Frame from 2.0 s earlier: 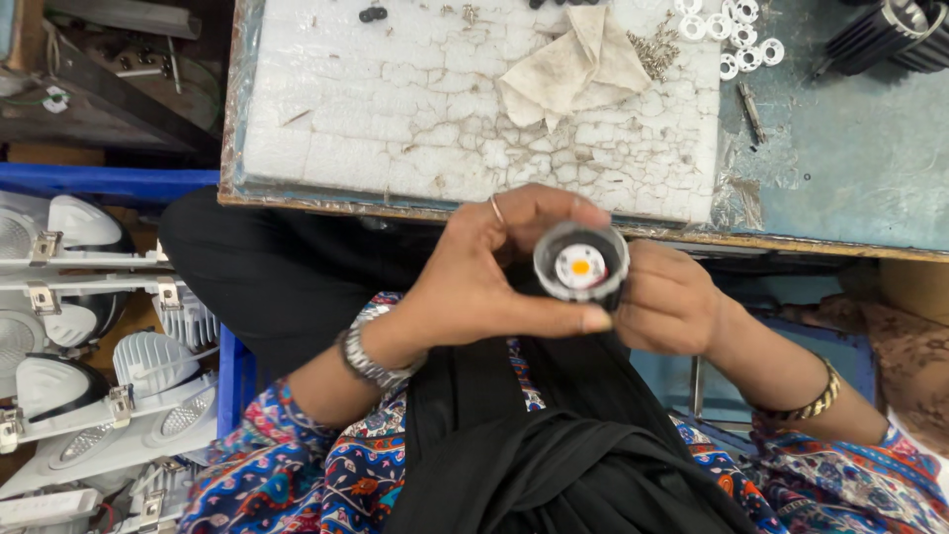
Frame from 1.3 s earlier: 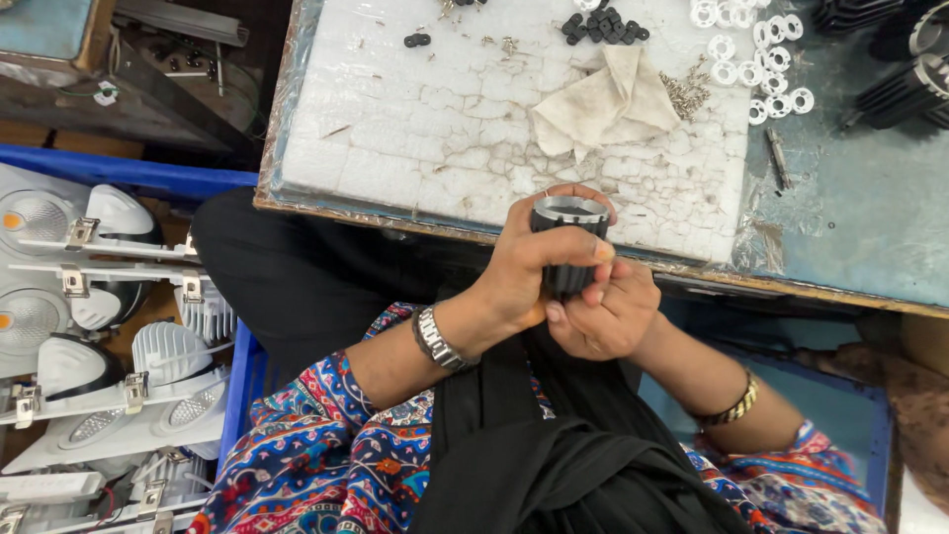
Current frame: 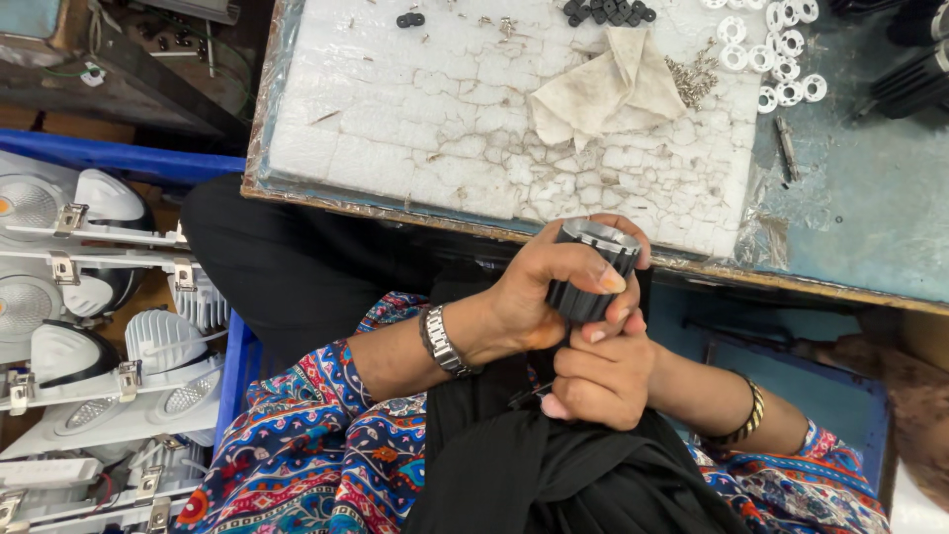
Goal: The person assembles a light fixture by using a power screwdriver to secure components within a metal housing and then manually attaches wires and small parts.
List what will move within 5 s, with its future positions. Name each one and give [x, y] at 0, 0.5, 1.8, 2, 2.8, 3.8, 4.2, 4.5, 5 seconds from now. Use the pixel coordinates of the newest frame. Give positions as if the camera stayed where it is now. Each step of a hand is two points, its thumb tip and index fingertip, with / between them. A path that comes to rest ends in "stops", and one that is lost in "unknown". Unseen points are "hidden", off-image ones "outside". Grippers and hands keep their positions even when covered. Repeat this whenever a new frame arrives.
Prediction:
black finned LED housing: [592, 270] [599, 259] [578, 228] [571, 213] [577, 220] [514, 154] [524, 95] [545, 173] [533, 200]
off-white cloth rag: [608, 89] [608, 89] [608, 89] [608, 89] [608, 89] [591, 85] [608, 58] [611, 68] [611, 68]
left hand: [602, 278]/[639, 263] [617, 293]/[635, 257] [591, 263]/[599, 186] [573, 248]/[588, 167] [567, 253]/[572, 199] [527, 181]/[533, 94] [540, 110]/[546, 100] [560, 213]/[559, 121] [541, 231]/[536, 154]
right hand: [537, 392]/[566, 376] [543, 356]/[565, 351] [581, 264]/[619, 199] [563, 247]/[603, 184] [600, 220]/[611, 208] [623, 83]/[605, 83] [654, 78]/[639, 66] [619, 130]/[625, 129] [560, 202]/[548, 181]

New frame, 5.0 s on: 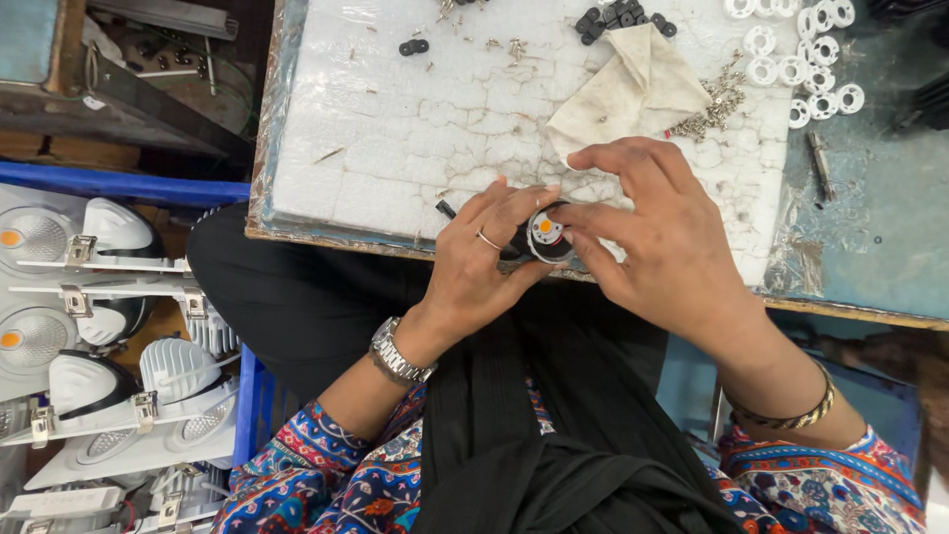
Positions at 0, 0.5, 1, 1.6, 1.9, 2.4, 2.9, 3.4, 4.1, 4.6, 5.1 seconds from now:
black finned LED housing: [549, 233] [540, 241] [544, 238] [551, 251] [547, 247] [550, 246] [551, 251] [541, 253] [538, 246] [534, 242] [523, 220]
left hand: [557, 260]/[550, 188] [545, 264]/[549, 205] [548, 268]/[548, 204] [548, 274]/[554, 220] [547, 278]/[552, 234] [525, 271]/[520, 254] [517, 272]/[526, 263] [524, 270]/[514, 258] [534, 285]/[511, 252] [532, 282]/[519, 252] [537, 251]/[520, 223]
right hand: [577, 235]/[564, 216] [570, 240]/[563, 222] [555, 290]/[544, 234] [562, 283]/[561, 262] [559, 281]/[565, 265] [559, 282]/[588, 234] [550, 290]/[575, 213] [553, 295]/[610, 187] [732, 172]/[833, 70] outside unknown

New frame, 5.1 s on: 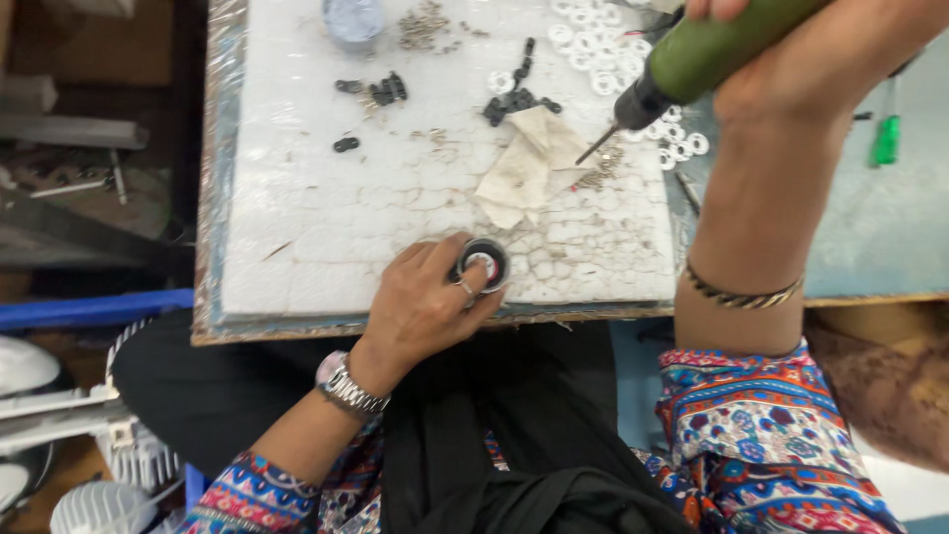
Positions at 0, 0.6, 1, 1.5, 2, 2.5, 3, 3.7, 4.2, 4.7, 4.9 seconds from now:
black finned LED housing: [480, 266] [482, 264] [482, 261] [487, 253] stops
green power screwdriver: hidden [753, 93] [734, 96] [725, 200] [687, 198] [677, 202] [667, 177] [661, 179] [659, 177] [654, 176] [651, 178]
left hand: [497, 290]/[479, 268] [502, 282]/[477, 268] [511, 290]/[478, 266] [519, 299]/[487, 259] [513, 278]/[493, 255] [514, 277]/[493, 256] [512, 279]/[493, 260] stops

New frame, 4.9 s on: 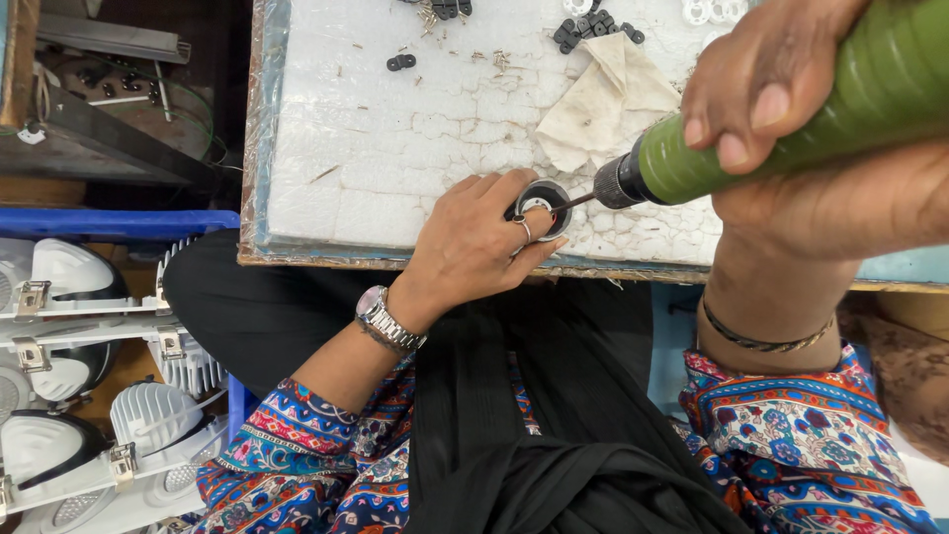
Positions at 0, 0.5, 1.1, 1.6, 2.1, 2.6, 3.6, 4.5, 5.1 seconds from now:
black finned LED housing: [540, 209] [540, 209] [536, 219] [541, 220] [538, 221] [539, 221] [538, 235] [550, 247] [587, 297]
left hand: [557, 245]/[538, 225] [558, 245]/[538, 227] [546, 249]/[543, 165] [549, 252]/[545, 177] [550, 251]/[543, 179] [547, 251]/[541, 181] [544, 258]/[537, 198] [558, 264]/[549, 209] [617, 302]/[584, 262]
right hand: outside/[803, 123] outside/[793, 48] outside/[844, 93] outside/[807, 63] outside/[779, 111] outside/[784, 103] outside/[729, 51] unknown

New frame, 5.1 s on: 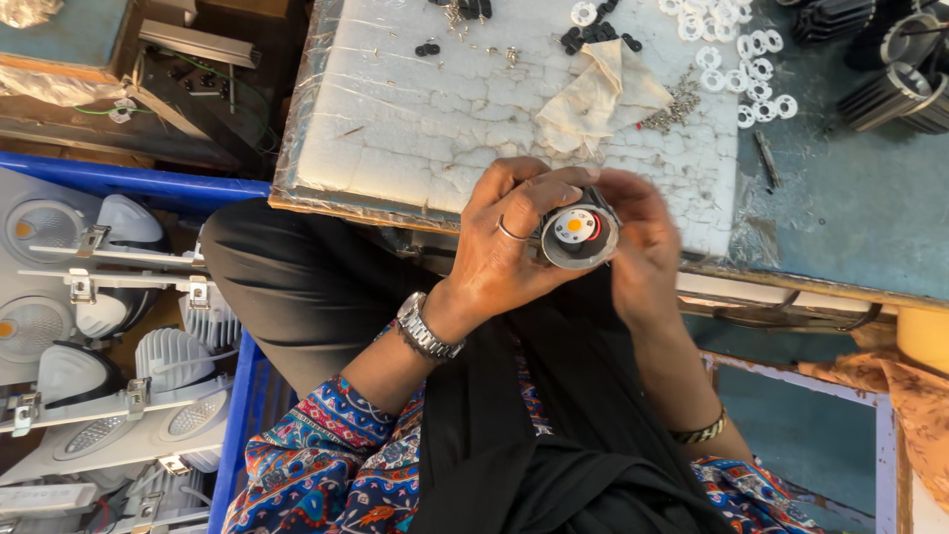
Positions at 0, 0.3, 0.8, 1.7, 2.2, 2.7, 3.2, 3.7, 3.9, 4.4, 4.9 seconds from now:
black finned LED housing: [577, 233] [591, 252] [567, 264] [541, 261] [550, 242] [594, 281] [563, 249] [549, 208] [543, 192] stops
left hand: [606, 249]/[573, 188] [616, 271]/[579, 210] [580, 297]/[563, 222] [544, 287]/[556, 220] [552, 243]/[547, 187] [602, 291]/[607, 231] [571, 228]/[571, 180] [569, 244]/[556, 169] [562, 226]/[550, 160] [578, 211]/[544, 177] [558, 219]/[541, 169]
right hand: [600, 222]/[610, 183] [566, 259]/[571, 239] [566, 285]/[558, 281] [554, 301]/[549, 302] [575, 290]/[565, 286] [530, 266]/[530, 247] [621, 243]/[605, 250] [622, 204]/[595, 217] [599, 244]/[577, 255] [558, 274]/[538, 277] [578, 263]/[561, 258]

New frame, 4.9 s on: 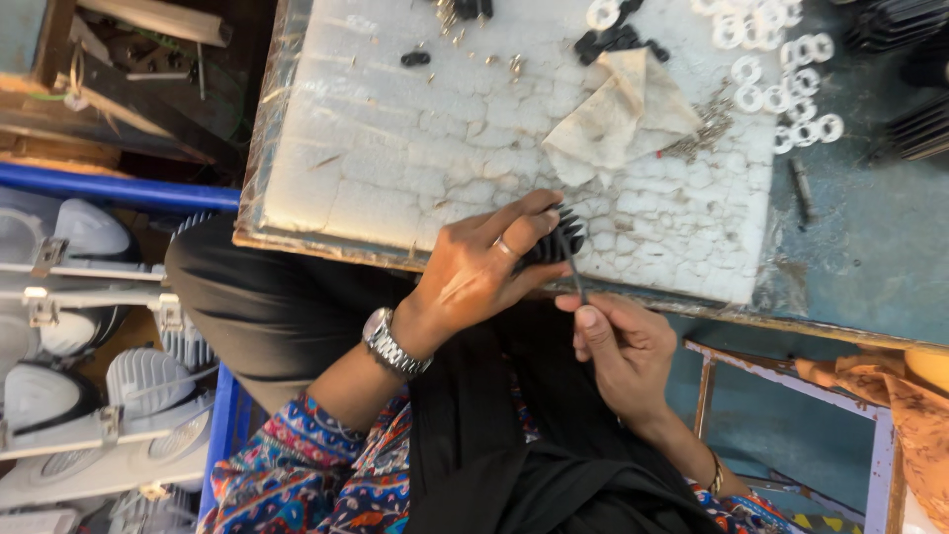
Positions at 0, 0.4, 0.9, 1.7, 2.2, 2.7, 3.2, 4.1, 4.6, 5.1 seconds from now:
small black plastic clip: [657, 50] [657, 50] [657, 50] [657, 50] [657, 50] [657, 50] [645, 49] [581, 221] [587, 234] [570, 239]
left hand: [564, 268]/[547, 218] [564, 267]/[557, 223] [562, 264]/[563, 231] [559, 264]/[552, 233] [547, 279]/[560, 239] [558, 269]/[556, 243] [559, 271]/[555, 239] [572, 270]/[552, 228] [563, 272]/[559, 230] [567, 272]/[561, 223]
right hand: [584, 311]/[565, 301] [570, 305]/[555, 290] [579, 289]/[559, 272] [573, 293]/[570, 264] [557, 286]/[561, 267] [662, 191]/[650, 183] [661, 55]/[663, 32] [592, 229]/[596, 217] [600, 239]/[608, 231] [581, 244]/[582, 237]

